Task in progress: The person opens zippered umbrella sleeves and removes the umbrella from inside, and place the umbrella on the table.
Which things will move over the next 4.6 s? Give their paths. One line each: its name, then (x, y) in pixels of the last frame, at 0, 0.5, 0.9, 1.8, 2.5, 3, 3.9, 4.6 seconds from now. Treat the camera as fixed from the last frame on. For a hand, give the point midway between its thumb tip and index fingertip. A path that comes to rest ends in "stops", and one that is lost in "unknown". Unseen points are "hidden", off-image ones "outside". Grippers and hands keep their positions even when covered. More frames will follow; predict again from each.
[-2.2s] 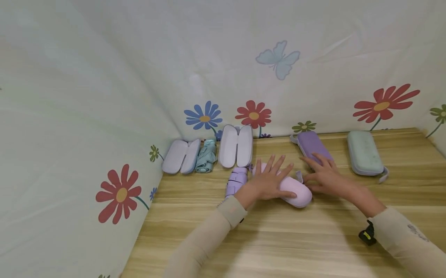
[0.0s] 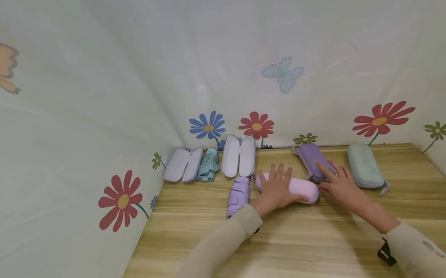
pink zippered umbrella case: (288, 188) (288, 186) (288, 184) (288, 191) (287, 188) (287, 186) (287, 185) (289, 178)
left hand: (293, 181) (292, 179) (292, 177) (279, 203) (277, 202) (283, 199) (285, 185) (288, 178)
right hand: (313, 189) (314, 189) (314, 190) (310, 179) (304, 176) (299, 177) (299, 178) (296, 183)

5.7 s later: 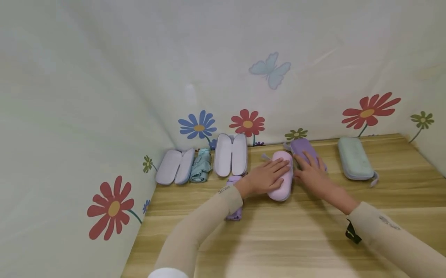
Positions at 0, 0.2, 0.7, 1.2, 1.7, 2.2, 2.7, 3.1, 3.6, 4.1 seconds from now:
left hand: (281, 172) (279, 169) (280, 164) (277, 165) (280, 174) (279, 171) (278, 167) (276, 165) (273, 162) (269, 164)
right hand: (289, 177) (289, 178) (294, 182) (297, 176) (298, 171) (304, 178) (300, 177) (293, 178) (283, 183) (278, 185)

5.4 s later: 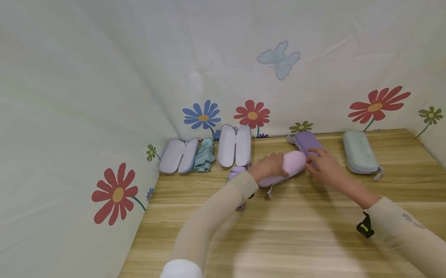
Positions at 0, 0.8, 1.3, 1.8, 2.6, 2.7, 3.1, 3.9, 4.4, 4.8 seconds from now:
pink zippered umbrella case: (282, 168) (289, 166) (279, 171) (282, 166) (281, 161) stops
beige folded umbrella: hidden (296, 170) (296, 170) (293, 165) (296, 158) stops
left hand: (279, 165) (278, 162) (282, 188) (277, 177) (280, 166) (280, 166) (278, 166) (272, 166) (271, 162) (272, 162)
right hand: (300, 165) (303, 159) (287, 158) (284, 154) (280, 151) (281, 153) (281, 154) (283, 156) stops

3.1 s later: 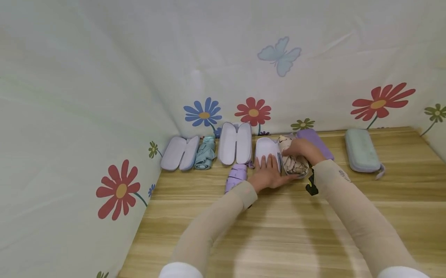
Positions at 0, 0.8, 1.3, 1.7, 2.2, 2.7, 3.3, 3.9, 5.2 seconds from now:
pink zippered umbrella case: (281, 158) (281, 158) (281, 157) (282, 157) (277, 153) (279, 149) (278, 145) (273, 144) (272, 144)
beige folded umbrella: (293, 156) (293, 154) (293, 154) (296, 155) (301, 155) (303, 192) (288, 193) (284, 186) (277, 184)
left hand: (278, 164) (273, 164) (271, 160) (272, 160) (272, 158) (271, 156) (269, 152) (264, 152) (302, 152)
right hand: (282, 152) (284, 154) (284, 152) (285, 151) (290, 152) (293, 184) (278, 180) (273, 173) (318, 147)

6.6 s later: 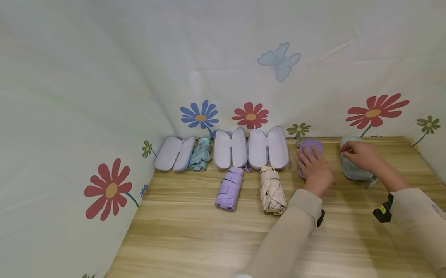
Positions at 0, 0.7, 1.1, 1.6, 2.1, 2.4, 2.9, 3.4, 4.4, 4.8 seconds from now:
purple zippered umbrella case: (311, 159) (313, 160) (317, 163) (320, 172) stops
left hand: (317, 158) (314, 158) (312, 159) (325, 168) (325, 171) (324, 168) (325, 167) (325, 167) (322, 159) (316, 156)
right hand: (334, 151) (327, 148) (330, 149) (334, 161) (335, 166) (336, 166) (335, 167) (343, 173) (346, 178) (344, 179)

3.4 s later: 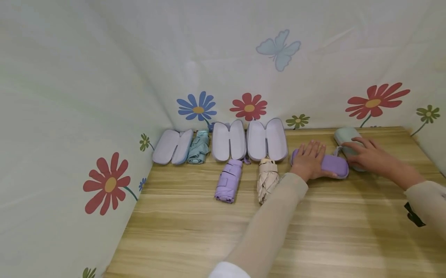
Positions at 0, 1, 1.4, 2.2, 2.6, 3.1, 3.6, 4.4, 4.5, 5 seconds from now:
purple zippered umbrella case: (320, 164) (320, 161) (321, 162) (323, 168) (323, 166) (323, 163) (323, 160) (323, 160) (322, 159) (327, 171)
left hand: (324, 159) (321, 151) (315, 148) (322, 161) (325, 159) (323, 153) (322, 149) (323, 149) (323, 149) (325, 162)
right hand: (342, 164) (345, 169) (343, 170) (334, 157) (332, 156) (334, 164) (336, 175) (334, 179) (334, 179) (347, 166)

